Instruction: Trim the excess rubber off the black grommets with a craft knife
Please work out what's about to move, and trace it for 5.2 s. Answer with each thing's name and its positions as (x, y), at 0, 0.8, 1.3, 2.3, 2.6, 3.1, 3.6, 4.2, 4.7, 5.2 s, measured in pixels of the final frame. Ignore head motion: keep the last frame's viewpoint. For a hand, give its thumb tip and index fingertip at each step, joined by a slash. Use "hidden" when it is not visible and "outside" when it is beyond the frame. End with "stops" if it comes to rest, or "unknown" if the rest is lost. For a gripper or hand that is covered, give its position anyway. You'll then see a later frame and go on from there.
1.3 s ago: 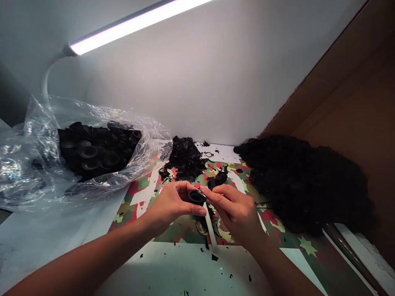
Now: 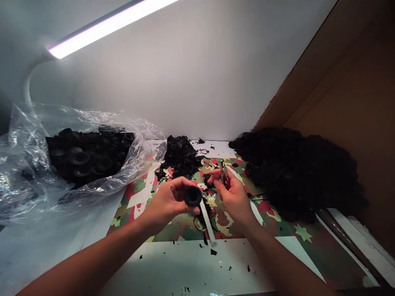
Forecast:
black rubber grommet: (193, 196) (196, 190) (191, 193) (194, 194) (194, 195) (195, 197) (195, 198) (197, 198) (190, 187) (193, 199)
small metal snips with red grip: (225, 174) (220, 184) (213, 188) (201, 190) (200, 190) (199, 192) (200, 192) (221, 183) (214, 185) (208, 186)
left hand: (203, 212)/(196, 193) (202, 203)/(202, 185) (202, 209)/(188, 192) (200, 208)/(196, 192) (199, 208)/(197, 194) (199, 211)/(196, 198) (200, 213)/(197, 200) (202, 215)/(200, 195) (199, 200)/(193, 184) (206, 218)/(193, 191)
right hand: (213, 177)/(210, 175) (205, 188)/(208, 195) (200, 194)/(200, 191) (209, 193)/(198, 182) (209, 194)/(198, 184) (210, 194)/(196, 186) (211, 194)/(197, 188) (210, 183)/(215, 193) (210, 189)/(201, 185) (200, 191)/(205, 195)

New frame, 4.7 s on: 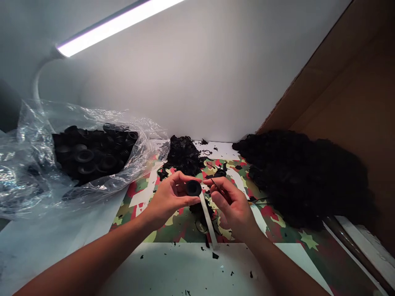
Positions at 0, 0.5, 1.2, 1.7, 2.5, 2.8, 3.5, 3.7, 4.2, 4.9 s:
black rubber grommet: (193, 188) (196, 201) hidden hidden hidden hidden hidden hidden hidden hidden
black rubber grommet: hidden hidden hidden hidden (195, 191) (193, 191) (193, 194) (187, 185) (190, 189) (188, 194)
white craft knife: (209, 221) (209, 221) (209, 221) (209, 221) (247, 198) (238, 210) (228, 194) (235, 188) (233, 206) (207, 205)
small metal snips with red grip: (217, 187) (211, 188) (223, 171) (241, 189) stops
left hand: (202, 202)/(196, 185) (208, 221)/(196, 192) (96, 129)/(83, 125) (170, 177)/(172, 178) (194, 191)/(188, 191) (197, 198)/(185, 170) (197, 199)/(187, 164) (192, 192)/(191, 169) (195, 193)/(194, 179) (194, 200)/(199, 191)
right hand: (213, 191)/(204, 186) (203, 193)/(208, 197) (232, 177)/(231, 182) (207, 196)/(195, 198) (215, 183)/(213, 189) (204, 195)/(208, 201) (212, 179)/(210, 184) (212, 183)/(215, 190) (202, 190)/(203, 198) (195, 191)/(198, 195)

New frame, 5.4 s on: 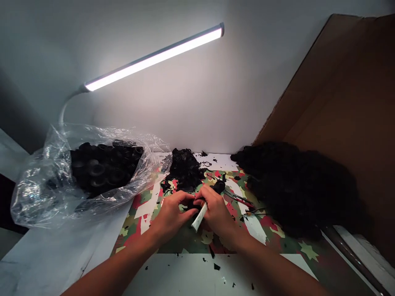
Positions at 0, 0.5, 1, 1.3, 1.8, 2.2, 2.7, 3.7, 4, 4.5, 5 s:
black rubber grommet: (188, 206) (202, 212) (191, 205) (187, 198) (192, 199) (193, 198) (194, 196) (191, 202) (194, 208) (194, 208) (199, 208)
white craft knife: (200, 216) (228, 182) (204, 219) (208, 256) (214, 197) (220, 193) (194, 231) (199, 210) (200, 199) (204, 201) (209, 185)
left hand: (195, 209)/(197, 201) (200, 216)/(204, 210) (199, 212)/(199, 207) (193, 200)/(190, 198) (196, 204)/(192, 195) (194, 202)/(189, 194) (191, 196)/(190, 188) (196, 209)/(190, 187) (190, 208)/(197, 193) (192, 208)/(190, 182) (189, 209)/(187, 183)
right hand: (200, 200)/(199, 205) (210, 185)/(211, 192) (198, 202)/(197, 206) (202, 210)/(201, 219) (200, 193)/(199, 203) (200, 193)/(201, 207) (195, 206)/(192, 210) (202, 203)/(198, 208) (206, 206)/(200, 206) (206, 205)/(205, 205) (208, 191)/(206, 193)

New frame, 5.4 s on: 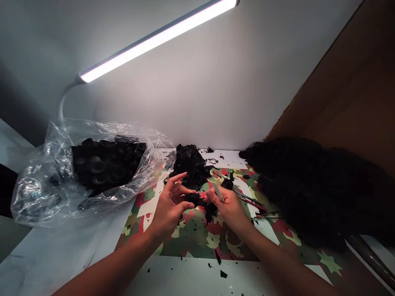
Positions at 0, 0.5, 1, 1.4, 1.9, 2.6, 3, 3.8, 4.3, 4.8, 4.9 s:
black rubber grommet: (193, 199) (190, 202) (192, 206) (192, 198) (195, 198) (188, 192) (192, 196) hidden hidden hidden hidden
white craft knife: (218, 192) (194, 230) (194, 219) (213, 188) (220, 190) (233, 183) (232, 191) (241, 172) (211, 204) (243, 205) (241, 207)
left hand: (194, 203)/(185, 175) (190, 205)/(188, 178) (190, 208)/(189, 175) (195, 202)/(187, 176) (197, 204)/(194, 192) (186, 187)/(192, 188) (190, 192)/(192, 188) unknown
right hand: (207, 191)/(208, 202) (205, 205)/(194, 204) (207, 204)/(206, 213) (207, 194)/(206, 199) (203, 198)/(200, 205) (217, 186)/(216, 198) (214, 189)/(218, 201) (236, 180)/(232, 179) (217, 197)/(206, 193) (219, 190)/(213, 189) (214, 194)/(213, 194)

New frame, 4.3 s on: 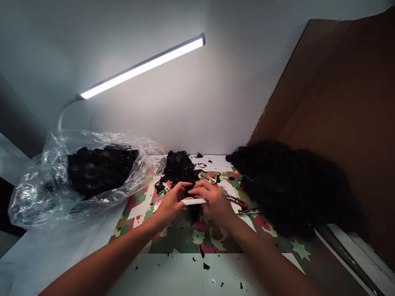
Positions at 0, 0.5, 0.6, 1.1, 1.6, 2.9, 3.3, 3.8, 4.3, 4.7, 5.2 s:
black rubber grommet: (191, 191) (186, 194) (186, 194) (182, 195) (182, 195) (190, 195) (189, 196) (189, 196) (184, 199) (182, 197) (174, 191)
white craft knife: (195, 201) (220, 199) (218, 201) (211, 211) (209, 215) (222, 203) (192, 206) (194, 209) (189, 220) (185, 233) (186, 228)
left hand: (194, 198)/(193, 187) (186, 195)/(185, 190) (187, 195)/(184, 190) (189, 199)/(186, 192) (189, 199)/(185, 193) (186, 195)/(185, 185) (189, 201)/(191, 186) (186, 197)/(187, 193) (187, 202)/(189, 201) (188, 196)/(183, 202) (178, 186)/(177, 191)
right hand: (201, 195)/(190, 192) (200, 187)/(196, 188) (196, 191)/(196, 192) (193, 198)/(191, 202) (193, 198)/(185, 195) (206, 191)/(200, 191) (193, 198)/(188, 194) (191, 198)/(190, 195) (197, 198)/(193, 203) (190, 199)/(190, 209) (186, 201)/(188, 212)

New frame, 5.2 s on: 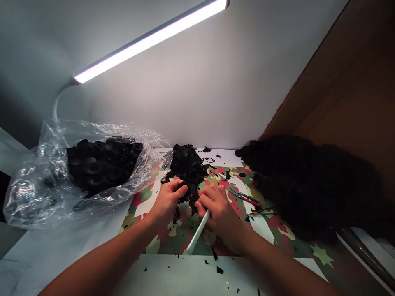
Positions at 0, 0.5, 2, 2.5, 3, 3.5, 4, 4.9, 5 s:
black rubber grommet: (184, 190) (192, 198) (195, 195) (197, 192) (195, 197) (196, 200) (194, 199) (195, 206) (196, 206)
white craft knife: (199, 232) (209, 213) (227, 192) (197, 229) (219, 206) (201, 209) (208, 200) (207, 223) (210, 229)
left hand: (189, 185)/(187, 191) (200, 201)/(200, 202) (194, 192)/(198, 190) (199, 196)/(197, 189) (199, 203)/(197, 195) (205, 209)/(203, 200) (199, 204)/(200, 198) (198, 213)/(198, 212) (200, 213)/(199, 212)
right hand: (199, 202)/(200, 213) (200, 196)/(199, 198) (202, 193)/(202, 203) (198, 202)/(196, 209) (209, 193)/(206, 203) (201, 202)/(203, 204) (201, 198)/(207, 203) (199, 204)/(208, 218) (199, 205)/(208, 219)

